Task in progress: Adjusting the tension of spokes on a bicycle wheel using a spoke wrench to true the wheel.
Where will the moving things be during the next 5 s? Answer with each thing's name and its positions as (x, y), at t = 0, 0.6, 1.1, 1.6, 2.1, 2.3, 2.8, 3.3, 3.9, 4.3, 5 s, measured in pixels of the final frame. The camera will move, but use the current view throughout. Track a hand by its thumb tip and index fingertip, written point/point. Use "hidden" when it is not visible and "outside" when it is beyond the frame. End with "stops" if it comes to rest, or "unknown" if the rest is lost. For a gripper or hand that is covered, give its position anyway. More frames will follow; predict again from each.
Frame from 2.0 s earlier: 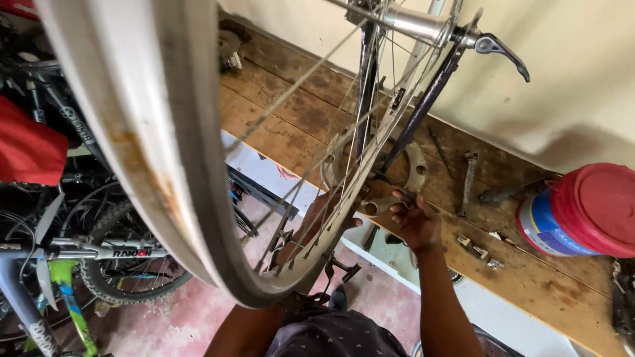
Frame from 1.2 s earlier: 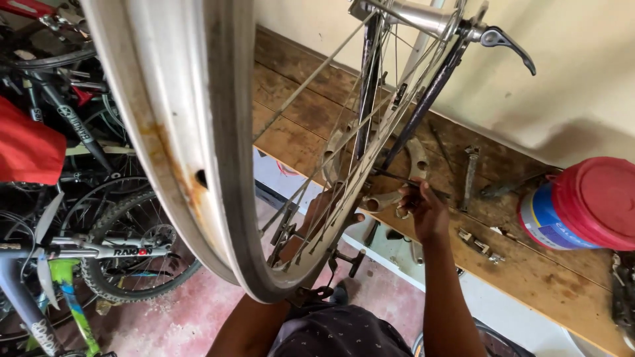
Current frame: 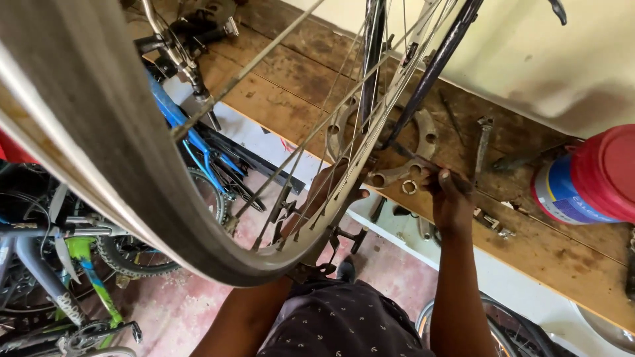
silver spoked bicycle wheel without tire: (248, 119) (248, 119) (248, 119) (248, 119) (248, 119) (248, 119) (248, 119) (248, 119) (248, 119) (349, 159) (257, 198)
long dark flat spanner: (425, 164) (416, 160) (407, 142) (420, 156) (411, 156) (408, 143) (454, 167) (445, 194) stops
horseshoe-shaped metal truing gauge: (310, 256) (310, 256) (310, 256) (310, 256) (310, 256) (310, 256) (310, 256) (310, 256) (306, 244) (282, 254) (282, 254)
left hand: (372, 191)/(356, 179) (373, 188)/(356, 176) (370, 185)/(355, 173) (372, 185)/(356, 174) (369, 182)/(352, 171) (374, 185)/(356, 174) (363, 188)/(349, 174) (284, 188)/(286, 180) (239, 177)/(272, 170) (301, 186)/(325, 184) (231, 221)/(284, 202)
right hand: (442, 172)/(439, 167) (438, 164)/(424, 159) (392, 140)/(395, 143) (441, 154)/(426, 158) (430, 156)/(415, 156) (397, 138)/(399, 140) (483, 173)/(463, 172) (406, 190)/(418, 183) (401, 213)/(405, 210) (345, 303)/(348, 299) (372, 325)/(370, 320)

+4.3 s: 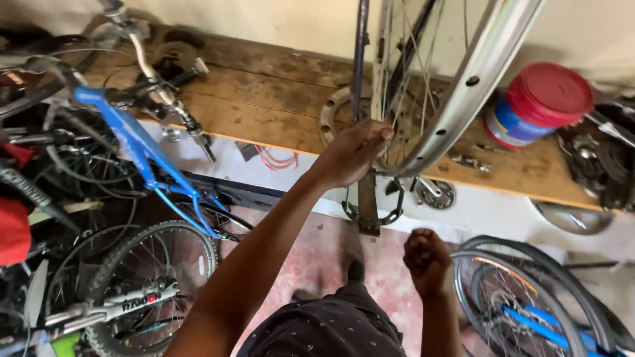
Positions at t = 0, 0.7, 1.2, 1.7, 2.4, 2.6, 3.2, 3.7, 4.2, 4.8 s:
silver spoked bicycle wheel without tire: (442, 84) (450, 84) (449, 91) (445, 86) (453, 79) (455, 81) (450, 83) stops
left hand: (386, 134)/(391, 136) (409, 128)/(419, 119) (361, 120)/(377, 118) (387, 106)/(390, 105) (398, 98)/(415, 88) (393, 91)/(413, 53) (372, 118)/(379, 127) (367, 135)/(364, 139) (375, 170)/(376, 156) (371, 171)/(374, 169)
right hand: (419, 242)/(419, 240) (446, 252)/(442, 250) (438, 230)/(435, 229) (442, 212)/(433, 210) (441, 215)/(431, 219) (439, 216)/(431, 221) (439, 217)/(430, 221) (435, 192)/(428, 184) (422, 180)/(423, 168) (403, 182)/(407, 172)

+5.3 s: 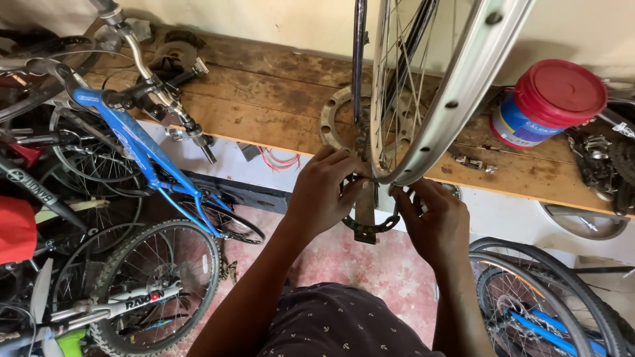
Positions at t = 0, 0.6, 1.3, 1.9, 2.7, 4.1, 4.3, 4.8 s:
small round metal spoke wrench: hidden (421, 207) (434, 210) (448, 223) stops
left hand: (364, 183)/(366, 176) (370, 183)/(371, 178) (362, 140)/(371, 132) (376, 130)/(394, 106) (359, 130)/(369, 118) (373, 130)/(398, 107) (373, 129)/(393, 104) (367, 129)/(377, 113)
right hand: (396, 191)/(401, 181) (386, 193)/(409, 205) (399, 197)/(417, 182) (419, 206)/(424, 197) (418, 203)/(420, 195) (420, 207)/(419, 203) stops

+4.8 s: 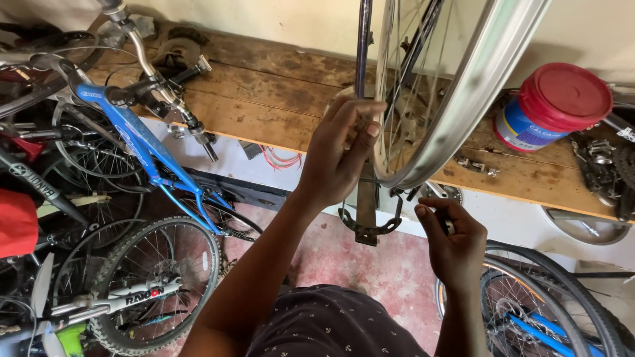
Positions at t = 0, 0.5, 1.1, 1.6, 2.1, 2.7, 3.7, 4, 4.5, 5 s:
small round metal spoke wrench: (449, 227) (447, 227) (426, 229) (423, 223) (426, 228) (415, 236) (423, 239) (431, 243) stops
left hand: (374, 128)/(383, 112) (370, 148)/(374, 146) (362, 190)/(340, 147) (356, 198)/(351, 201) (356, 201)/(351, 201) (351, 204)/(354, 203) (352, 136)/(360, 126) (372, 112)/(383, 107) (373, 98)/(404, 64) (376, 120)/(399, 102)
right hand: (421, 209)/(420, 204) (419, 209)/(419, 205) (398, 212)/(397, 214) (401, 205)/(398, 211) (402, 207)/(400, 211) (380, 232)/(395, 212) (392, 229)/(402, 219) (401, 232)/(410, 218) stops

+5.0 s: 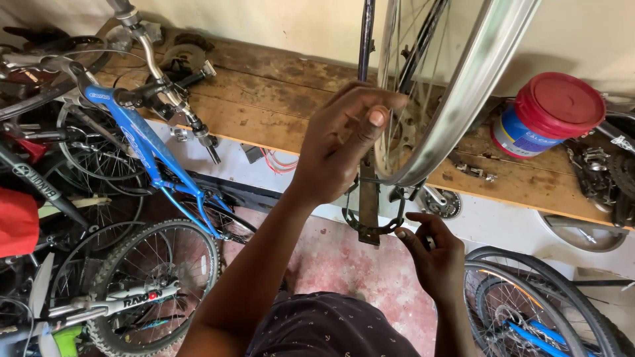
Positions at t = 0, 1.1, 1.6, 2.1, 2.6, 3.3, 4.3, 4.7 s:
silver spoked bicycle wheel without tire: (446, 89) (446, 92) (445, 92) (450, 93) (454, 90) (465, 93) (456, 97) (445, 101)
small round metal spoke wrench: (430, 241) (429, 246) (430, 247) (437, 250) (440, 253) (439, 245) (470, 186) (484, 159)
left hand: (380, 117)/(401, 102) (400, 117)/(428, 103) (396, 118)/(394, 141) (385, 121)/(384, 122) (374, 104)/(384, 97) (384, 106)/(384, 97) (393, 118)/(391, 111) (395, 129)/(392, 136)
right hand: (400, 231)/(408, 219) (400, 236)/(405, 225) (402, 234)/(407, 225) (410, 238)/(413, 229) (413, 240)/(416, 232) (412, 231)/(415, 223) (465, 191)/(462, 169) (477, 164)/(486, 155)

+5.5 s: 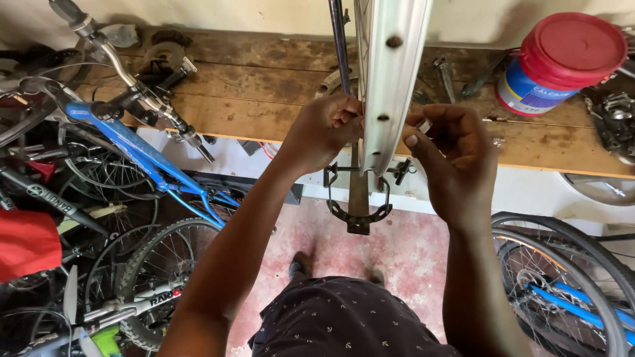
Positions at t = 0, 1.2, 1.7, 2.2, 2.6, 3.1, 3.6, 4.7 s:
silver spoked bicycle wheel without tire: (389, 84) (375, 72) (375, 69) (442, 44) (428, 62) (417, 73) (414, 76) (414, 82)
small round metal spoke wrench: (423, 126) (431, 122) (398, 130) (372, 153) stops
left hand: (370, 120)/(369, 124) (377, 117)/(387, 101) (379, 116)/(383, 93) (379, 112)/(377, 108) (362, 111)/(369, 99) (373, 112)/(376, 109) stops
right hand: (410, 133)/(428, 116) (425, 133)/(447, 122) (396, 130)/(404, 119) (370, 128)/(383, 119) (363, 140)/(378, 128) (368, 142)/(382, 138) (366, 141)/(379, 141) (375, 145)/(381, 138)

